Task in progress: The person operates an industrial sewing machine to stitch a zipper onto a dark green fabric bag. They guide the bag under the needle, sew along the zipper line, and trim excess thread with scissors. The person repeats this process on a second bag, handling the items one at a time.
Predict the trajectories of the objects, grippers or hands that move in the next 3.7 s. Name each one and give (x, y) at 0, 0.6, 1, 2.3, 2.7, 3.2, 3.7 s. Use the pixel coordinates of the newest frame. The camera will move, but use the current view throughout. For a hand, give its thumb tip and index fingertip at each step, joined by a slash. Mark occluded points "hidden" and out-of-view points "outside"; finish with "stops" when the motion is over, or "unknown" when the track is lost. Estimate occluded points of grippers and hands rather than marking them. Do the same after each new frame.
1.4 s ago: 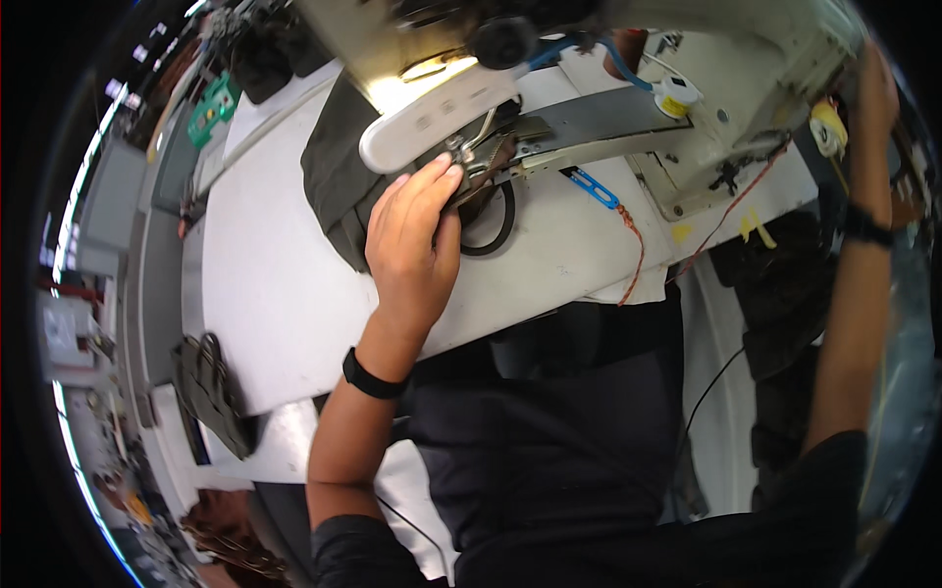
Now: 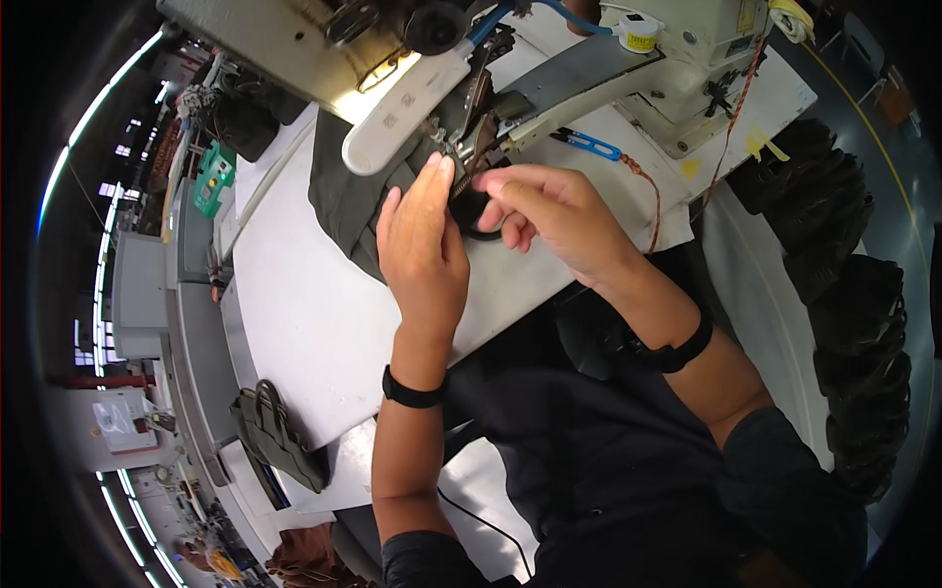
dark green fabric bag with zipper: (368, 191) (346, 198) (343, 196) (352, 192) (350, 190) (357, 185) (359, 183)
left hand: (438, 214)/(450, 163) (439, 217)/(450, 180) (434, 207)/(450, 175) (441, 185)/(444, 171) (442, 182)/(443, 167) stops
right hand: (495, 183)/(484, 200) (471, 172)/(472, 189) (470, 163)/(469, 183) (468, 131)/(464, 138) (471, 132)/(462, 133) (464, 129)/(465, 136) (462, 126)/(470, 139)

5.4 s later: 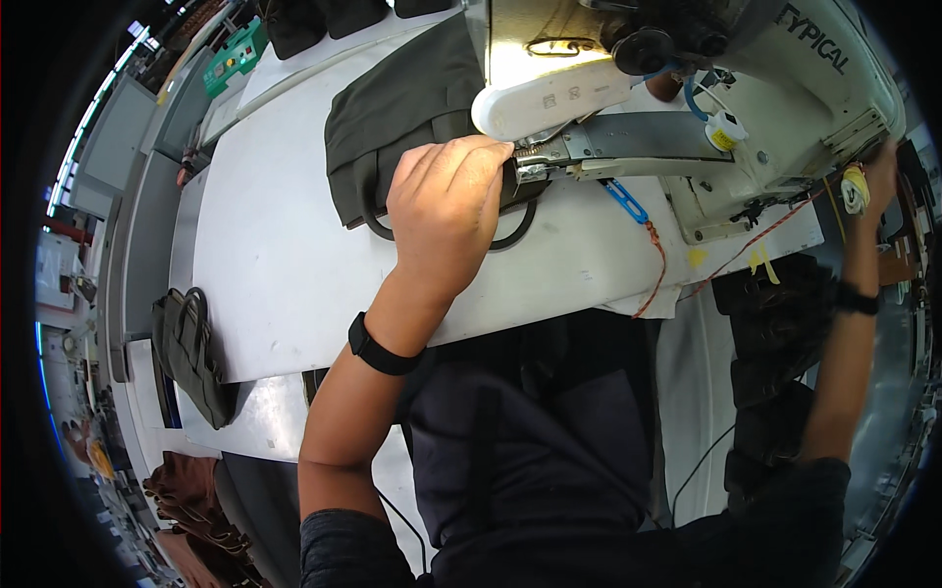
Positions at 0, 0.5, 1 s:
dark green fabric bag with zipper: (409, 125) (416, 129) (396, 140)

